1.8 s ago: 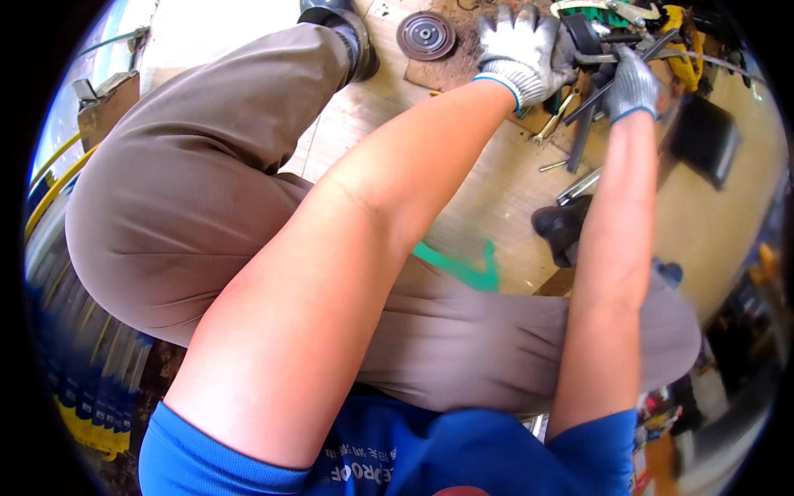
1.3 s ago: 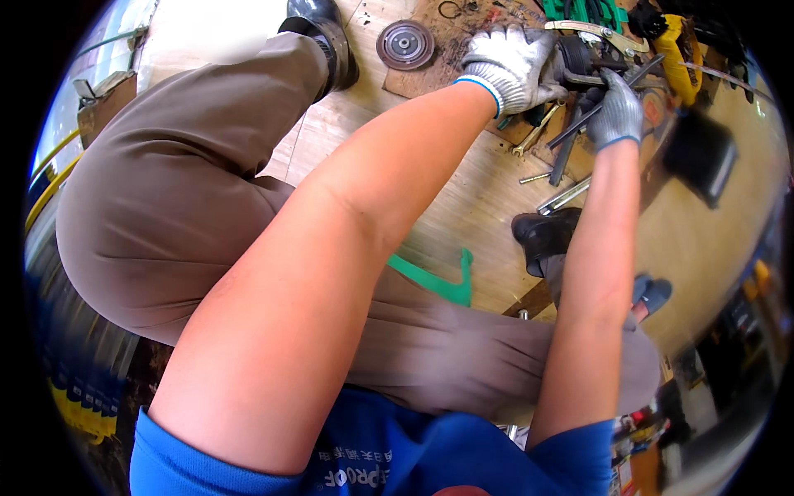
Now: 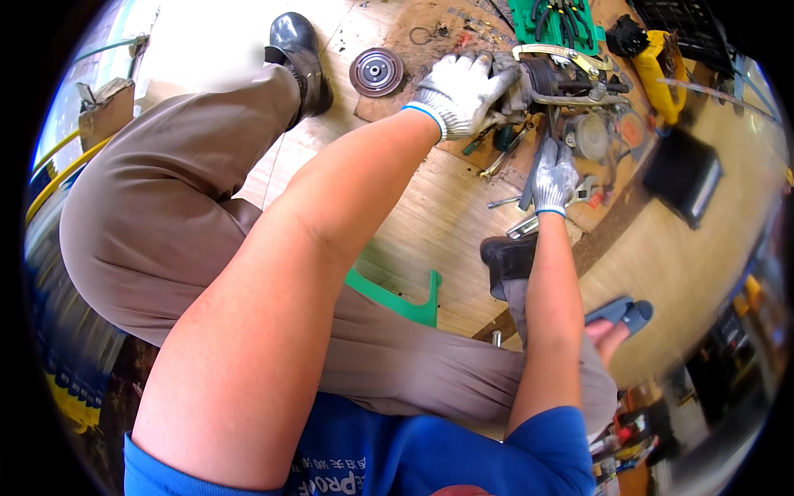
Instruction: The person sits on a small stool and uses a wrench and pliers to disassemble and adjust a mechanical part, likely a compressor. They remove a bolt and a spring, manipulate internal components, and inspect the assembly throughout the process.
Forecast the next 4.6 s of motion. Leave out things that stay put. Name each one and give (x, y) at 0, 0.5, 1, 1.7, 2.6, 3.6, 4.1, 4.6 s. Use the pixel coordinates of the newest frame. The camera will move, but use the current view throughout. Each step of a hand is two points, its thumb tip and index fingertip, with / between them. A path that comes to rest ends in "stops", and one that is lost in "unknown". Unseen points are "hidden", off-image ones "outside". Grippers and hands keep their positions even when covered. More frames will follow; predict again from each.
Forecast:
grey metal compressor with pulley: (512, 84) (511, 86) (511, 87) (511, 89) (516, 92) (443, 81) (440, 69) (461, 24)
three-jaw gear puller: (577, 77) (576, 77) (576, 78) (577, 84) (577, 83) hidden hidden (573, 16)
long dark metal rod: (550, 155) (550, 158) (553, 164) (549, 167) (550, 135) (561, 114) (569, 97) (602, 72)
left hand: (502, 113)/(514, 69) (505, 112)/(513, 70) (506, 114)/(513, 71) (504, 114)/(513, 72) (495, 108)/(514, 68) (429, 32)/(432, 4) (432, 16)/outside (467, 40)/outside
right hand: (549, 140)/(553, 141) (545, 120)/(544, 124) (547, 119)/(544, 124) (547, 113)/(539, 140) (561, 105)/(559, 110) (565, 25)/(565, 48) outside (584, 13)/(585, 28)

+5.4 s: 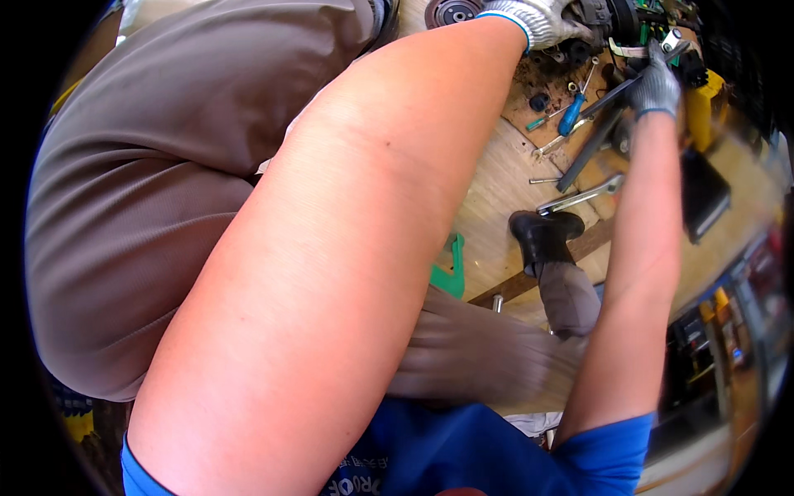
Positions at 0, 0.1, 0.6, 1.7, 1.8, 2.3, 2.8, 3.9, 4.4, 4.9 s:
grey metal compressor with pulley: (593, 20) (600, 25) (576, 23) (579, 78) (573, 75) (554, 59) (570, 87) (557, 61) (546, 50) (532, 32)
three-jaw gear puller: (658, 35) (664, 40) (654, 50) (601, 25) (593, 21) outside (588, 27) (561, 0) outside outside
long dark metal rod: (633, 83) (639, 91) (635, 84) (573, 172) (582, 180) (512, 166) (502, 168) (498, 154) (479, 112) (489, 124)
left hand: (593, 33)/outside (603, 43)/outside outside (591, 51)/(561, 29) (568, 47)/(555, 24) (532, 44)/(530, 12) (586, 78)/(535, 26) (555, 45)/(514, 2) (540, 43)/(497, 5) (489, 12)/outside
right hand: (651, 44)/(640, 49) (649, 48)/(642, 57) (641, 50)/(638, 55) (597, 160)/(582, 160) (597, 168)/(585, 172) (508, 180)/(506, 160) (495, 176)/(500, 164) (545, 96)/(529, 105) (505, 79)/(502, 74) (529, 89)/(518, 80)

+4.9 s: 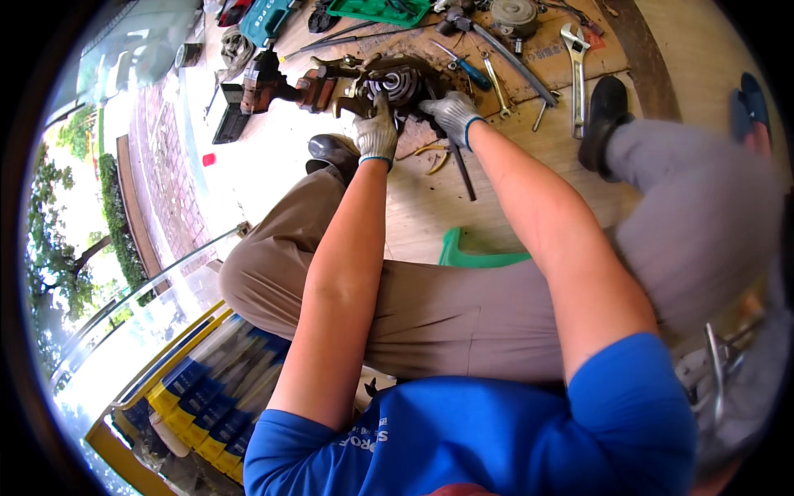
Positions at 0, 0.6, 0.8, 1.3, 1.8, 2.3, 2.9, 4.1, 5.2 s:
grey metal compressor with pulley: (403, 87) (418, 87) (412, 87) (415, 86) (411, 74) (410, 66) (406, 68) (398, 79) (399, 81)
three-jaw gear puller: (347, 82) (358, 76) (351, 80) (358, 76) (350, 53) (333, 22) (329, 23) hidden (385, 25)
long dark metal rod: (453, 143) (438, 148) (429, 149) (424, 148) (462, 152) (478, 142) (481, 135) (485, 133) (476, 136)
left hand: (378, 112)/(369, 90) (397, 113)/(384, 89) (392, 115)/(373, 89) (392, 91)/(379, 110) (377, 97)/(362, 71) (364, 70)/(354, 41) (336, 11)/(350, 16) (349, 14)/(353, 22) (361, 78)/(375, 67)
right hand: (427, 108)/(431, 109) (429, 113)/(428, 97) (407, 114)/(414, 118) (414, 118)/(420, 107) (447, 116)/(451, 131) (463, 109)/(468, 122) (467, 107)/(466, 119) (468, 119)/(471, 125) (362, 51)/(383, 55)

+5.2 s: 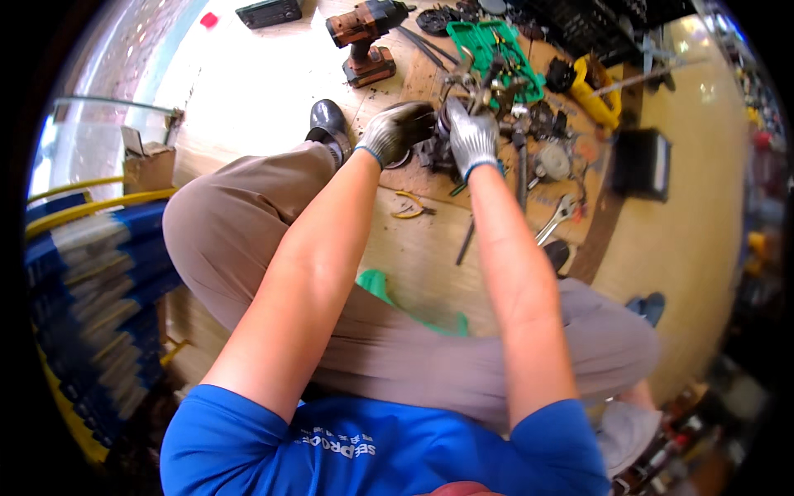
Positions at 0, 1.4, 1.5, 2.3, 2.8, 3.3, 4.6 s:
grey metal compressor with pulley: (440, 139) (701, 313) (702, 315) (702, 336) (687, 323) (695, 352) (650, 237)
left hand: (413, 105)/(429, 107) (588, 225)/(650, 249) (583, 229)/(648, 251) (545, 295)/(627, 228) (532, 306)/(619, 213) (545, 368)/(635, 262) (604, 189)/(663, 190)

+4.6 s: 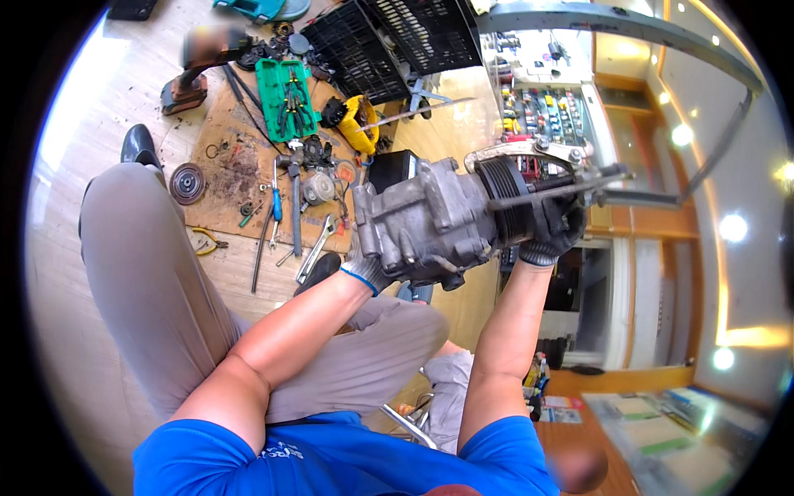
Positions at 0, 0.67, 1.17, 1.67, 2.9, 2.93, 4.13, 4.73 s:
grey metal compressor with pulley: (434, 221) (444, 223) (445, 238) (413, 212) (254, 159) (254, 160) (270, 171) (272, 167)
three-jaw gear puller: (568, 180) (574, 187) (581, 215) (551, 196) (300, 139) (300, 140) (259, 139) (261, 138)
left hand: (406, 199)/(439, 196) (347, 178)/(393, 179) (372, 186)/(416, 196) (412, 227)/(431, 201) (259, 228)/(271, 234) (259, 228)/(270, 234) (272, 163)/(257, 125) (263, 155)/(255, 139)
right hand: (587, 207)/(570, 178) (578, 192)/(567, 158) (580, 212)/(568, 183) (574, 211)/(546, 208) (289, 156)/(287, 157) (290, 158)/(288, 159) (264, 243)/(266, 248) (280, 221)/(286, 223)

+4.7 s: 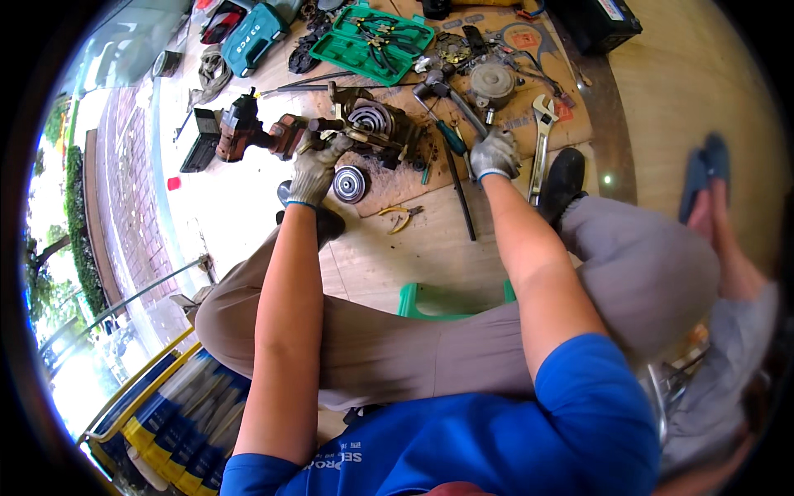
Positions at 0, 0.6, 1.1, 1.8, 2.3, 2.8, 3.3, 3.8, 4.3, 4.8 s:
grey metal compressor with pulley: (378, 130) (381, 126) (379, 139) (374, 149) (373, 145) (373, 151) (368, 151) (369, 152) (376, 145) (375, 139)
three-jaw gear puller: (335, 126) (345, 124) (346, 128) (359, 113) (362, 109) (362, 117) (357, 118) (358, 115) (362, 109) (366, 114)
large adjustable wrench: (541, 145) (543, 150) (532, 159) (507, 74) (407, 185) (386, 168) (371, 171) (366, 175) (351, 211) (386, 180)
left hand: (349, 138)/(338, 127) (356, 138)/(344, 125) (358, 138)/(341, 128) (371, 123)/(351, 110) (373, 127)/(349, 108) (372, 137)/(352, 117) (373, 135)/(349, 113) (374, 124)/(352, 113) (379, 117)/(359, 111) (383, 123)/(361, 112)
right hand: (482, 143)/(496, 139) (529, 149)/(542, 141) (528, 154)/(528, 156) (478, 44)/(488, 46) (407, 148)/(412, 142) (373, 136)/(401, 149) (352, 136)/(391, 153) (342, 124)/(383, 152) (342, 128)/(356, 161) (373, 135)/(399, 145)

